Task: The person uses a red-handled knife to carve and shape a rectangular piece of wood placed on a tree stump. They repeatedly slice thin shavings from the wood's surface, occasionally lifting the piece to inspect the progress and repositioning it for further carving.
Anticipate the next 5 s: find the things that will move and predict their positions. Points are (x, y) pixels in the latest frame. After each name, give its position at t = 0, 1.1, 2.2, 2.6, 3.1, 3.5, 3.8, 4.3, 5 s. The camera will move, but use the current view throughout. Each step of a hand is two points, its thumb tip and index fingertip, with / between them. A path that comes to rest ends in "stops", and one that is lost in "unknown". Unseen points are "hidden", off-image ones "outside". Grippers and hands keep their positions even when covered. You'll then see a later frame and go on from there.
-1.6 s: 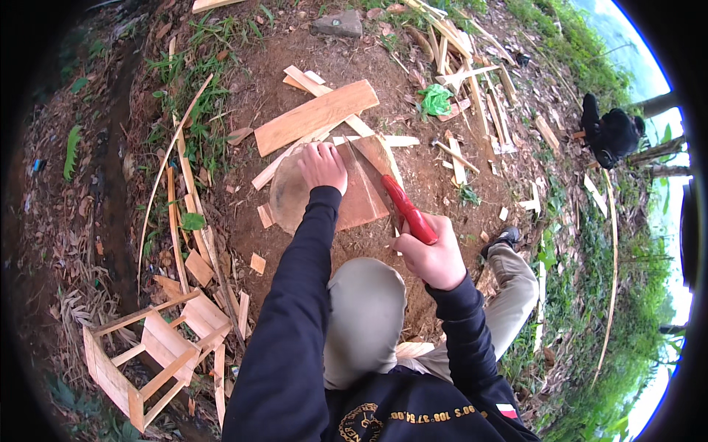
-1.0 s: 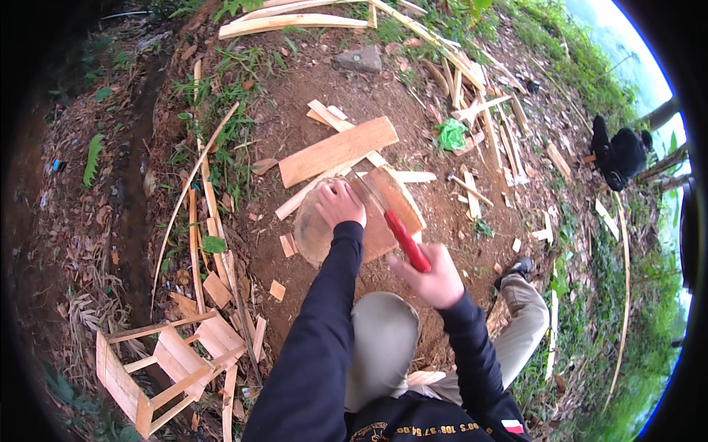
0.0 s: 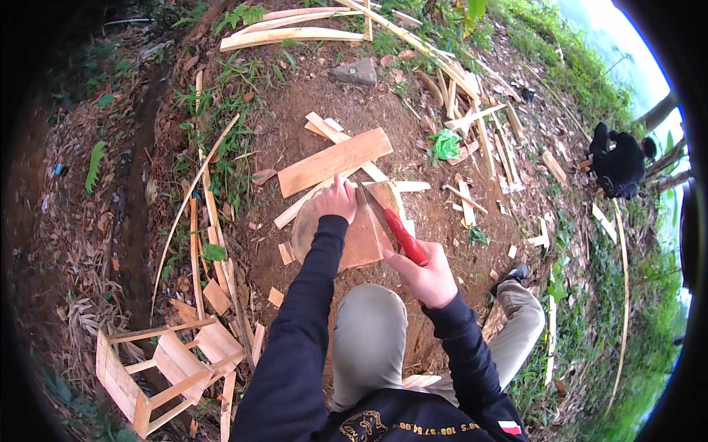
red-handled saw knife: (389, 215) (379, 222) (378, 225) (386, 239) (378, 210) (380, 205) (376, 219) (381, 217) (385, 208)
square brown wooden slab: (363, 227) (370, 223) (366, 223) (369, 223) (370, 222) (372, 222) (372, 221) (369, 221) (381, 222)
left hand: (351, 181)/(344, 185) (343, 184)/(341, 192) (341, 184)/(340, 194) (341, 183)/(339, 192) (345, 183)/(343, 192) (345, 182)/(343, 191) (348, 180)/(346, 190) (343, 185)/(341, 197) (363, 182)/(360, 186)
right hand: (390, 255)/(409, 271) (374, 265)/(394, 279) (381, 271)/(397, 281) (378, 277)/(396, 287) (383, 261)/(395, 268) (385, 258)/(397, 265) (378, 269)/(391, 275) (392, 259)/(404, 266) (385, 250)/(393, 255)

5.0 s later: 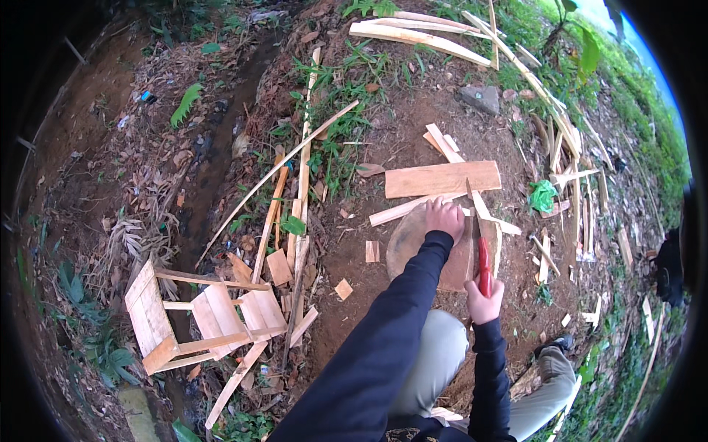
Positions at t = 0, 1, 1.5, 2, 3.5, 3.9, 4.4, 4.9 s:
red-handled saw knife: (482, 242) (477, 245) (475, 237) (469, 227) (472, 255) (477, 263) (484, 272) (482, 258)
left hand: (461, 209)/(455, 211) (459, 210)/(453, 206) (455, 207)/(449, 205) (444, 202)/(438, 199) (446, 291)/(451, 242) (447, 289)/(451, 236) (451, 289)/(453, 232) unknown
right hand: (469, 282)/(475, 290) (465, 282)/(472, 289) (462, 274)/(468, 283) (459, 264)/(463, 269) (465, 292)/(471, 301) (475, 297)/(481, 294) (474, 306)/(492, 282) (479, 291)/(495, 266)

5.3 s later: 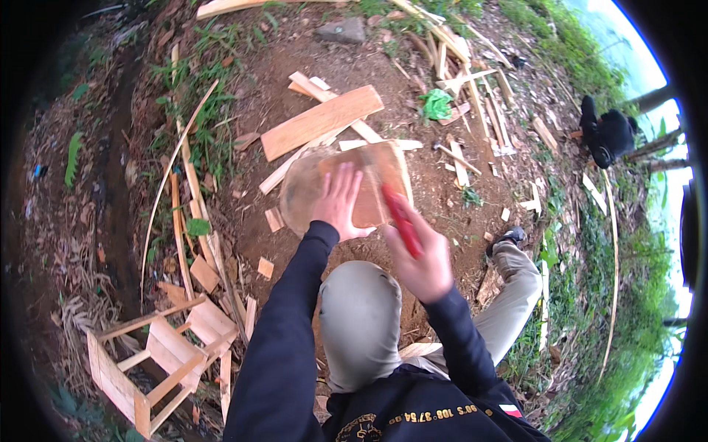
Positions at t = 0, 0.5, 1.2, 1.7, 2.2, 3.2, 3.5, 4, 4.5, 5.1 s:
red-handled saw knife: (387, 190) (396, 207) (426, 208) (435, 230) (421, 244) (383, 254) (392, 256) (395, 253) (395, 254) (368, 220)
square brown wooden slab: (365, 185) (362, 178) (363, 184) (363, 188) (323, 141) (321, 149) (322, 150) (328, 152) (326, 155) (321, 157)
right hand: (389, 229)/(404, 194) (399, 250)/(413, 210) (434, 247)/(440, 215) (447, 270)/(449, 243) (430, 299)/(442, 255) (389, 314)/(406, 319) (406, 322)/(417, 327) (412, 315)/(425, 321) (412, 317)/(418, 320) (385, 286)/(394, 288)

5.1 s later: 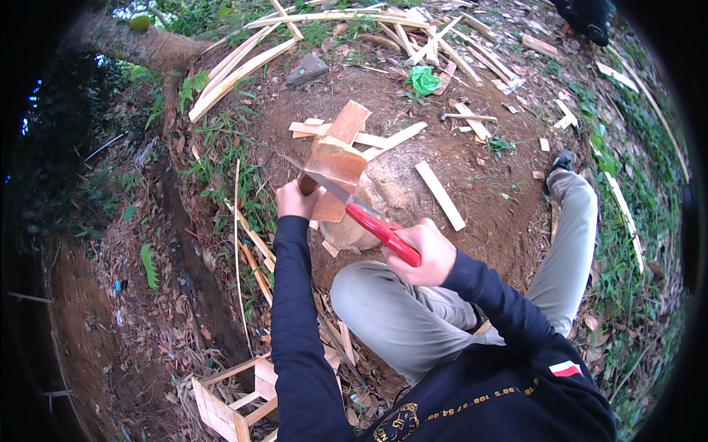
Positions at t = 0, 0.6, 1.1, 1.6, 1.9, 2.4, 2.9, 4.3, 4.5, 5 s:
red-handled saw knife: (354, 211) (356, 211) (370, 214) (424, 242) (437, 264) (425, 90) (429, 92) (549, 164) (515, 143) (497, 168)
square brown wooden slab: (330, 180) (331, 179) (334, 175) (349, 176) (350, 168) (384, 189) (346, 159) (328, 193) (345, 217) (343, 202)
left hand: (318, 190)/(309, 185) (322, 188)/(307, 183) (325, 182)/(309, 178) (337, 182)/(321, 175) (339, 168)/(325, 158) (370, 197)/(363, 171) (333, 184)/(341, 164) (266, 200)/(264, 191) (293, 209)/(287, 210) (283, 153)/(284, 153)
right hand: (395, 259)/(405, 258) (400, 261)/(412, 260) (412, 269)/(424, 271) (463, 303)/(473, 304) (468, 329)/(473, 328) (404, 156)/(432, 152) (409, 171)/(424, 151) (448, 232)/(481, 221) (454, 207)/(483, 205) (433, 234)/(466, 231)

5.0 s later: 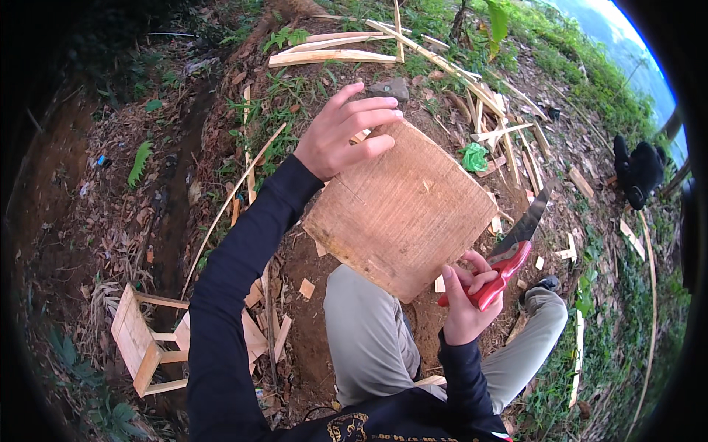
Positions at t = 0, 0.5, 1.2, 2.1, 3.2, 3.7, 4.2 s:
red-handled saw knife: (520, 248) (486, 248) (478, 248) (481, 222) (410, 226) (401, 230) (396, 231)
square brown wooden slab: (400, 208) (402, 201) (390, 219) (384, 208) stops
left hand: (380, 141)/(386, 141) (422, 119)/(440, 92) (369, 179)/(390, 170) (386, 236)/(376, 256) (366, 197)/(354, 183) (367, 214)/(352, 190) (370, 212)/(356, 189)
right hand: (447, 273)/(473, 283) (423, 275)/(454, 282) (449, 264)/(467, 272) (470, 258)/(475, 278) (422, 260)/(419, 274) (405, 263)/(410, 278) (399, 267)/(405, 278)

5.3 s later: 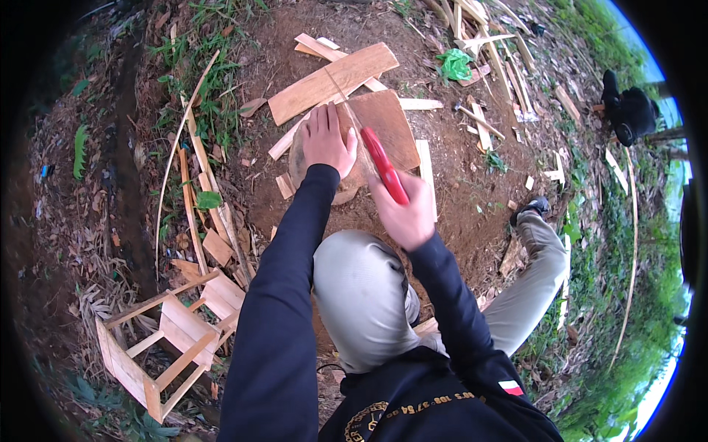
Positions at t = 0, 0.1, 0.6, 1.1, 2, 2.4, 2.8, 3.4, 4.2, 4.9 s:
red-handled saw knife: (366, 135) (375, 147) (374, 140) (383, 154) (358, 128) (375, 146) (372, 141) (382, 148) (384, 142) (357, 137)
left hand: (352, 132)/(332, 104) (351, 132)/(330, 105) (336, 118)/(331, 103) (337, 121)/(328, 106) (339, 117)/(330, 106) (336, 117)/(327, 106) (338, 117)/(330, 106) (336, 119)/(328, 107) (340, 119)/(331, 106) (328, 121)/(319, 110)
right hand: (378, 180)/(389, 198) (381, 194)/(389, 210) (386, 190)/(394, 204) (389, 200)/(394, 214) (370, 180)/(384, 192) (381, 198)/(392, 207) (387, 196)/(397, 205) (391, 202)/(402, 212) (397, 205)/(407, 216) (374, 196)/(390, 205)

